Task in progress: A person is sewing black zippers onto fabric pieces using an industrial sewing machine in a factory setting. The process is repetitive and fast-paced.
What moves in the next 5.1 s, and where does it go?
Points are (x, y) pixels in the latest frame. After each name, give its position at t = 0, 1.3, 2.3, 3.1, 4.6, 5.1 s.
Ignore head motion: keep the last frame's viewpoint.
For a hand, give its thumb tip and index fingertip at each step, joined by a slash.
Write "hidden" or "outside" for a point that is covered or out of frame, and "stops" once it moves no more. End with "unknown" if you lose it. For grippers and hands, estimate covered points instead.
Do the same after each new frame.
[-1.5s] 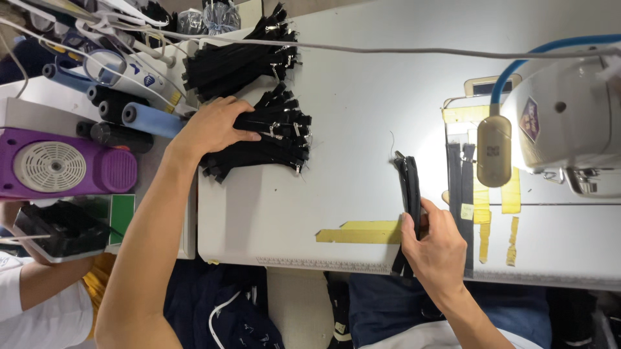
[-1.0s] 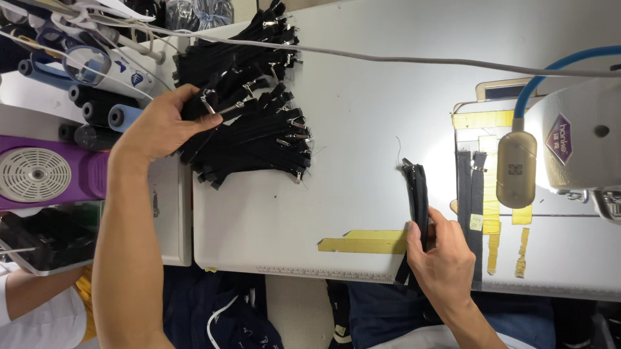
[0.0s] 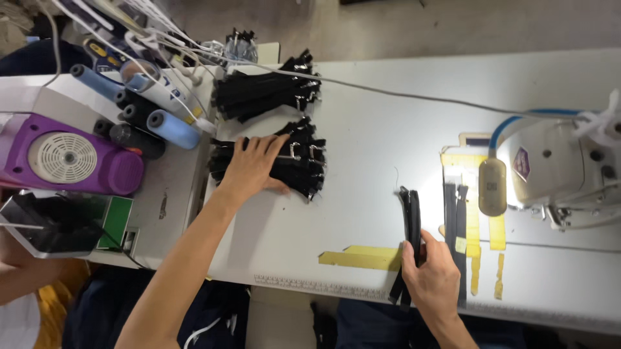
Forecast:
small bunch of black zippers: (410, 238) (228, 108) hidden hidden hidden hidden
black metal-toothed zipper: hidden hidden hidden hidden (339, 342) outside
left hand: (290, 190)/(285, 133) (280, 310)/(280, 297) (447, 300)/(449, 286) outside (337, 334)/(345, 330) outside/(409, 343)
right hand: (407, 245)/(419, 232) (230, 119)/(233, 121) (485, 328)/(481, 318) outside outside outside

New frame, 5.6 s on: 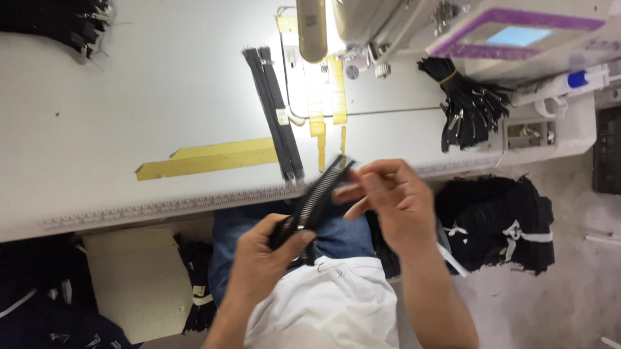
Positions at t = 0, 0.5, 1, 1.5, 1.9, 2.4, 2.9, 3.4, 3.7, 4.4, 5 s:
black zippers with yellow sticker: (277, 116) (277, 116) (277, 116) (277, 116) (277, 116) (261, 115) (278, 133) (181, 175) outside hidden hidden
black metal-toothed zipper: (289, 236) (204, 208) (240, 190) (114, 96) (109, 96) (104, 95) stops
black metal-toothed zipper: (318, 197) (203, 160) (249, 155) (243, 132) (219, 121) (193, 129) (202, 132) (202, 132) (202, 132) (202, 132) (253, 135)
rubber-banded bundle of black zippers: (464, 97) (474, 107) (423, 229) hidden hidden hidden hidden hidden hidden hidden hidden
left hand: (312, 234)/(305, 232) (223, 184)/(220, 196) (253, 187)/(247, 201) (202, 118)/(177, 108) (132, 164)/(129, 151) (176, 151)/(162, 132) (245, 164)/(236, 148) (185, 170)/(191, 170) outside (66, 164)/(90, 143) (44, 271)/(70, 252)
right hand: (370, 175)/(370, 171) (472, 121)/(492, 108) (405, 235)/(422, 223) (362, 198)/(363, 184) (237, 136)/(234, 106) (238, 159)/(253, 132) (284, 150)/(292, 127) (266, 245)/(264, 225) (280, 229)/(276, 219) (236, 130)/(213, 109) (289, 149)/(287, 134)

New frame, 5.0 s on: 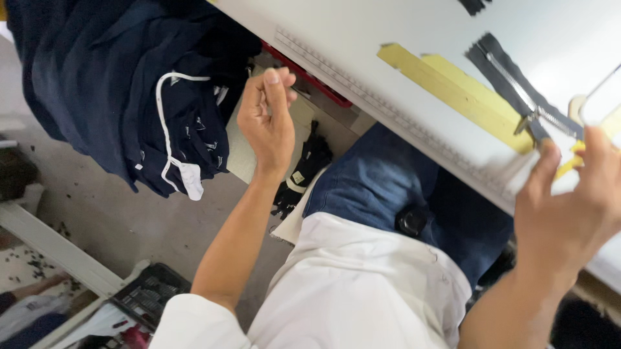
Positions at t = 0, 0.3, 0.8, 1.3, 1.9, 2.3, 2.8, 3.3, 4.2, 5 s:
black metal-toothed zipper: (524, 97) (509, 97) stops
black fabric strip: hidden hidden hidden hidden hidden hidden hidden (617, 333) (502, 278) (525, 262)
left hand: (276, 78)/(292, 77) (314, 171)/(297, 154) (303, 142)/(296, 128) (514, 295)/(527, 289) (523, 285)/(506, 267) (509, 272)/(504, 256) (558, 286)/(542, 274) (620, 344)/(600, 330) (531, 249)/(528, 261) (538, 262)/(553, 271)
right hand: (553, 144)/(581, 128) (453, 182)/(459, 172) (466, 218)/(467, 206) (488, 312)/(492, 311) (482, 295)/(503, 301) (479, 293)/(497, 299) (474, 294)/(491, 299) (488, 272)/(509, 285) (538, 323)/(542, 314) (518, 283)/(523, 278)

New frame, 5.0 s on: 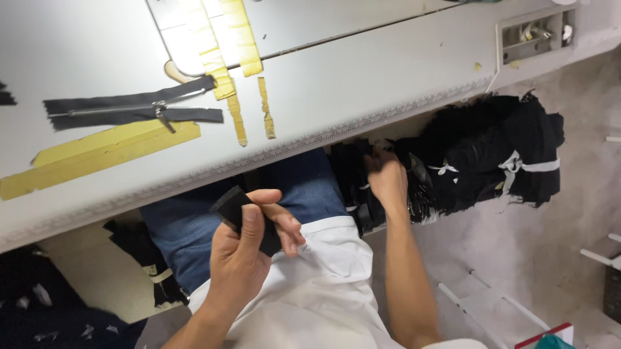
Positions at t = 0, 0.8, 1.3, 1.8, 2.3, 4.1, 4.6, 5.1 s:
black fabric strip: (244, 219) (262, 211) (290, 207) (307, 219) (266, 194) outside outside outside
black fabric strip: hidden hidden (412, 150) (333, 201) (288, 180) outside outside outside
black fabric strip: hidden hidden hidden hidden hidden (343, 120) (289, 178) (290, 134)
left hand: (249, 211)/(277, 195) (272, 198)/(296, 191) (320, 206)/(323, 193) (338, 211)/(341, 218) (294, 186)/(309, 183) outside outside (167, 124)/(147, 96)
right hand: (369, 163)/(372, 153) (375, 175)/(367, 150) (434, 179)/(437, 170) (383, 161)/(382, 159) (367, 154)/(366, 148) (388, 56)/(386, 51) (316, 187)/(310, 157) (349, 118)/(350, 112)

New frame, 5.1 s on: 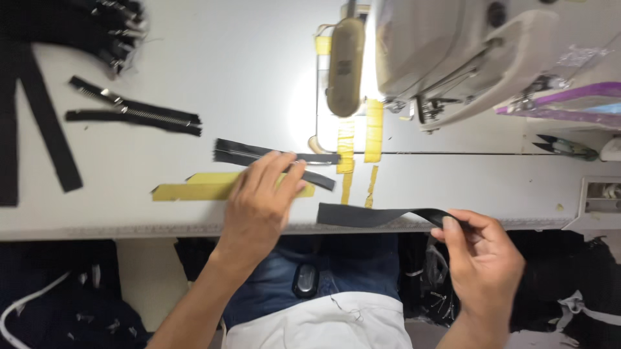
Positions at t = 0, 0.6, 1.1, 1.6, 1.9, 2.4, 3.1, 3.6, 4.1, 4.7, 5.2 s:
black metal-toothed zipper: (275, 161) (197, 123) stops
black fabric strip: (388, 216) (366, 222) (345, 194) (337, 185) (338, 189) (337, 191) (338, 191) (340, 191) (340, 191) (340, 190) (333, 191)
left hand: (302, 183)/(301, 161) (404, 267)/(382, 219) (297, 199)/(295, 198) (268, 183)/(288, 175) (275, 184)/(287, 177) (280, 193)/(281, 183) (273, 217)/(282, 189) (280, 214)/(299, 187) (286, 222)/(317, 184) (293, 212)/(323, 179) (293, 210)/(279, 183)
right hand: (448, 221)/(450, 216) (426, 233)/(426, 225) (407, 194)/(409, 189) (396, 185)/(395, 183) (402, 188)/(395, 187) (411, 204)/(392, 192) (397, 215)/(386, 191) (392, 216)/(386, 193) (392, 221)/(372, 186) (399, 223)/(367, 183) (383, 208)/(387, 189)

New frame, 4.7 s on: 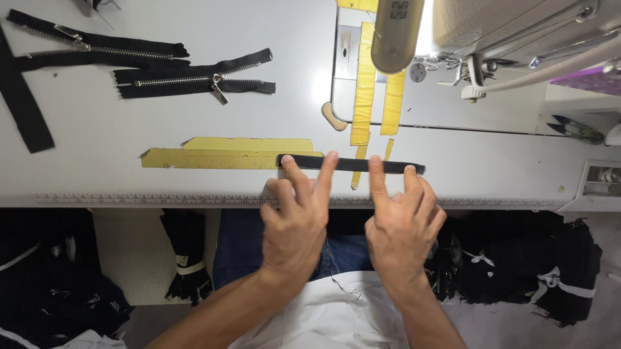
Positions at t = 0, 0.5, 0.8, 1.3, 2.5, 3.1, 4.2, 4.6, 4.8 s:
black fabric strip: (350, 165) (343, 165) (342, 163) (336, 179) (343, 174) (348, 175) (335, 175) (348, 192) (363, 202)
left hand: (300, 185)/(335, 152) (300, 183)/(287, 154) (296, 167)/(283, 155) (282, 180)/(283, 169) (281, 172)/(283, 175) (296, 195)/(312, 171) (296, 165)/(287, 170) (304, 196)/(298, 188) (312, 221)/(305, 207)
right hand: (407, 201)/(378, 159) (393, 185)/(398, 166) (390, 171)/(396, 162) (393, 187)/(387, 180) (404, 180)/(406, 182) (398, 204)/(386, 175) (390, 205)/(393, 172) (378, 210)/(399, 187) (317, 223)/(327, 198)

